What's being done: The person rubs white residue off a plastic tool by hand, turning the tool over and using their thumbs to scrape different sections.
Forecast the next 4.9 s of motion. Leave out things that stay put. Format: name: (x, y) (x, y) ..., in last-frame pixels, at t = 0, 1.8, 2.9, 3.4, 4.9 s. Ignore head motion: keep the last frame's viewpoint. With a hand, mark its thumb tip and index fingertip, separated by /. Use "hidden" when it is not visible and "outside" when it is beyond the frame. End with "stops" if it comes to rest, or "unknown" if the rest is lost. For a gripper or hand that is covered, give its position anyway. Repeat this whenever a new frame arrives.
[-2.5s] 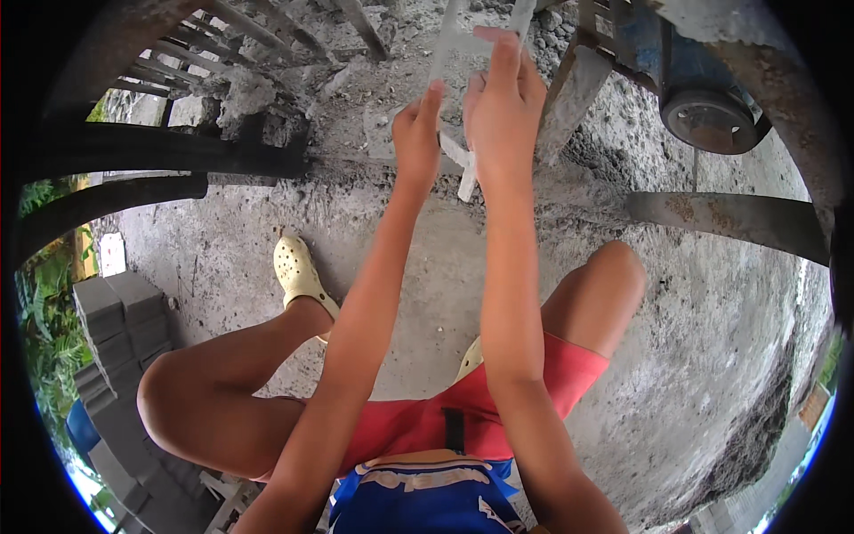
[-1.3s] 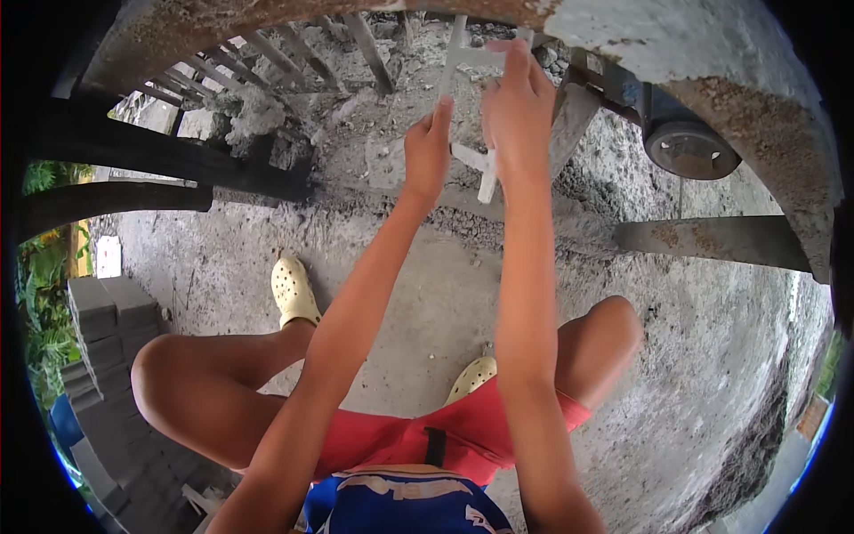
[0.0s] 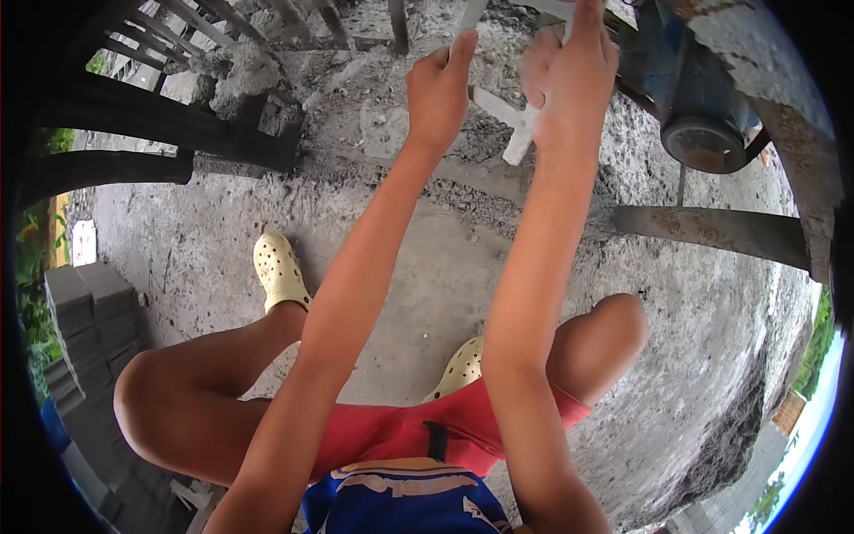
cement-coated ladder-shaped frame tool: (523, 27) (475, 42) (455, 55) (497, 82) (487, 82)
left hand: (469, 34)/(464, 82) (463, 68)/(460, 106) (420, 111)/(428, 150) (423, 149)/(419, 184) (418, 153)/(415, 192)
right hand: (562, 5)/(528, 7) (499, 19)/(486, 36) (471, 55)/(453, 60) (518, 116)/(475, 116) (519, 96)/(495, 114)

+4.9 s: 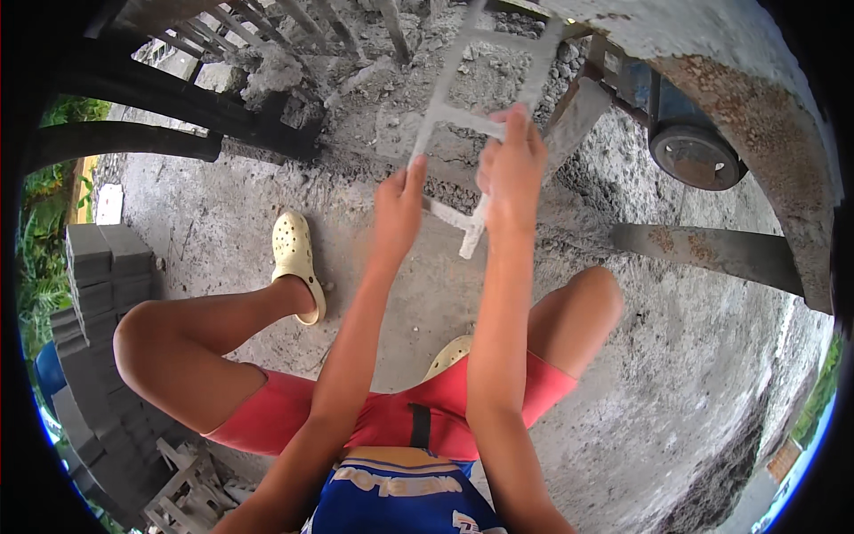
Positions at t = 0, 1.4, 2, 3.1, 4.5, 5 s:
cement-coated ladder-shaped frame tool: (488, 91) (523, 79) (461, 100) (497, 95) (464, 80) (443, 104)
left hand: (422, 152)/(418, 188) (453, 148)/(453, 183) (412, 165)/(412, 198) (434, 142)/(430, 180) (385, 153)/(385, 198) (381, 179)/(381, 220)
right hand: (514, 105)/(492, 121) (569, 100)/(538, 109) (489, 109)/(477, 123) (537, 93)/(509, 111) (498, 98)/(456, 115) (471, 112)/(439, 133)

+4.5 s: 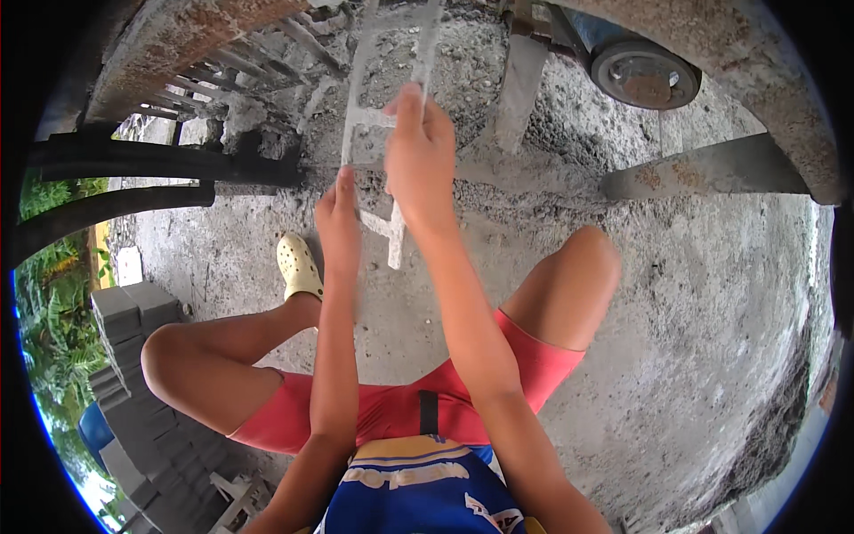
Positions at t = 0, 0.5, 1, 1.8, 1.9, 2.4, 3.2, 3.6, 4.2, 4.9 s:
cement-coated ladder-shaped frame tool: (388, 80) (379, 107) (361, 189) (342, 223) (332, 213) (292, 165) (270, 158) (247, 151) (225, 173) (249, 167)
left hand: (343, 164)/(355, 204) (347, 188)/(358, 225) (354, 258)/(367, 275) (336, 199)/(357, 218) (329, 184)/(347, 206) (329, 123)/(344, 149) (314, 142)/(349, 129) (321, 141)/(352, 131) (291, 161)/(330, 146) (276, 170)/(309, 155)
right hand: (414, 86)/(388, 113) (396, 106)/(381, 134) (350, 189)/(362, 210) (326, 266)/(340, 267) (306, 278)/(322, 255) (261, 343)/(275, 258) (289, 245)/(313, 209) (255, 173)/(266, 140) (233, 192)/(237, 163) (266, 206)/(281, 171)

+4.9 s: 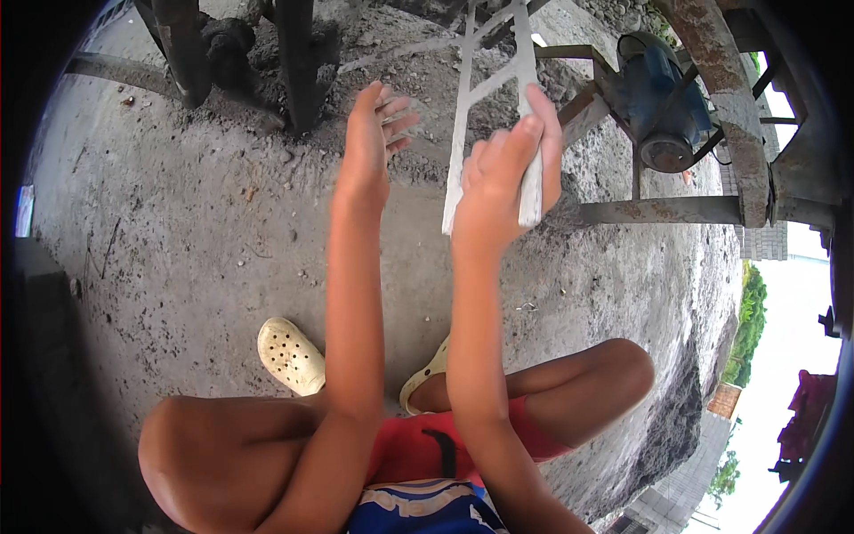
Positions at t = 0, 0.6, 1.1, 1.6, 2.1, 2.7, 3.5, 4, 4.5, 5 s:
cement-coated ladder-shaped frame tool: (494, 56) (484, 53) (501, 16) (503, 33) (500, 36) (504, 36) (526, 48) (526, 48) (517, 53) (515, 127)
left hand: (375, 82)/(387, 90) (455, 107)/(478, 129) (480, 65)/(502, 82) (475, 78)/(476, 90) (474, 85)/(475, 98) (478, 84)/(483, 98) (481, 71)/(493, 94) (479, 74)/(491, 98) (476, 81)/(485, 104) (461, 172)/(476, 212)
right hand: (531, 115)/(524, 91) (490, 121)/(490, 97) (544, 46)/(535, 43) (550, 77)/(528, 77) (522, 88)/(515, 90) (536, 84)/(524, 83) (592, 125)/(560, 113) (589, 120)/(553, 107) (570, 132)/(543, 119) (583, 313)/(560, 278)

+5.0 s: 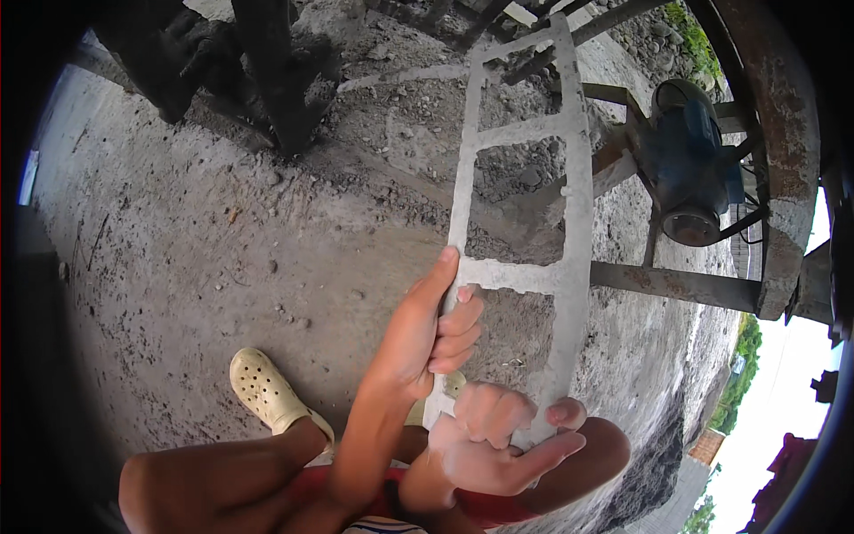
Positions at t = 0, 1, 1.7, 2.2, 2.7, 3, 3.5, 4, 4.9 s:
cement-coated ladder-shaped frame tool: (520, 200) (430, 149) (463, 169) (463, 119) (464, 83) (449, 60) (411, 71) (437, 79) (423, 41)
left hand: (448, 245)/(459, 296) (384, 206)/(390, 255) (412, 220)/(423, 272) (418, 171)/(423, 214) (422, 134)/(426, 170) (410, 108)/(420, 136) (371, 185)/(399, 154) (384, 198)/(414, 202) (396, 154)/(418, 144)
right hand: (557, 433)/(540, 393) (411, 411)/(404, 372) (416, 469)/(444, 409) (452, 343)/(432, 315) (495, 252)/(451, 251) (487, 175)/(427, 207) (338, 198)/(347, 190) (400, 208)/(375, 192) (396, 150)/(385, 162)

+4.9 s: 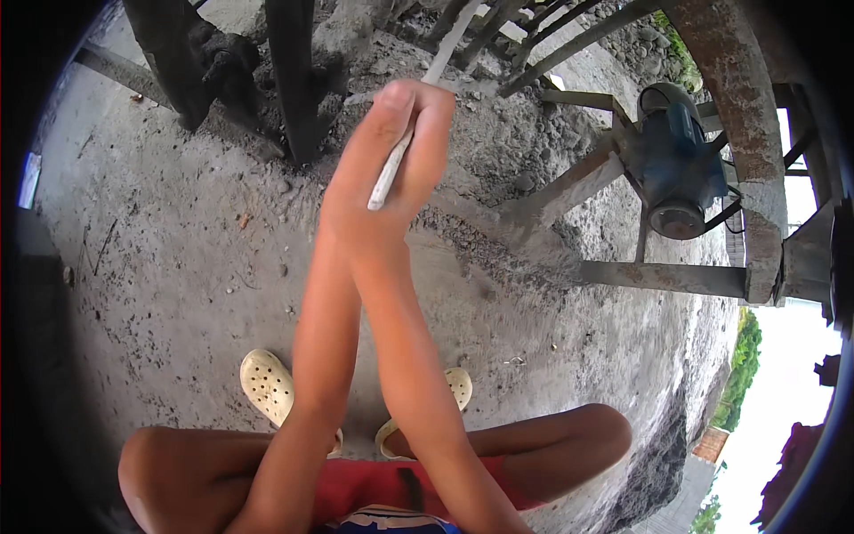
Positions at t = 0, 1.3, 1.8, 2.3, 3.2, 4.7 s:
cement-coated ladder-shaped frame tool: (438, 64) (407, 80) (428, 46) (392, 73) (409, 30) (436, 41)
left hand: (413, 162)/(429, 153) (387, 144)/(390, 171) (410, 99)/(414, 122) (366, 142)/(369, 168) (406, 81)/(402, 104) (406, 85)/(413, 112)
right hand: (420, 156)/(407, 168) (381, 235)/(370, 234) (490, 130)/(460, 145) (371, 227)/(368, 237) (437, 92)/(444, 102) (481, 119)/(455, 130)

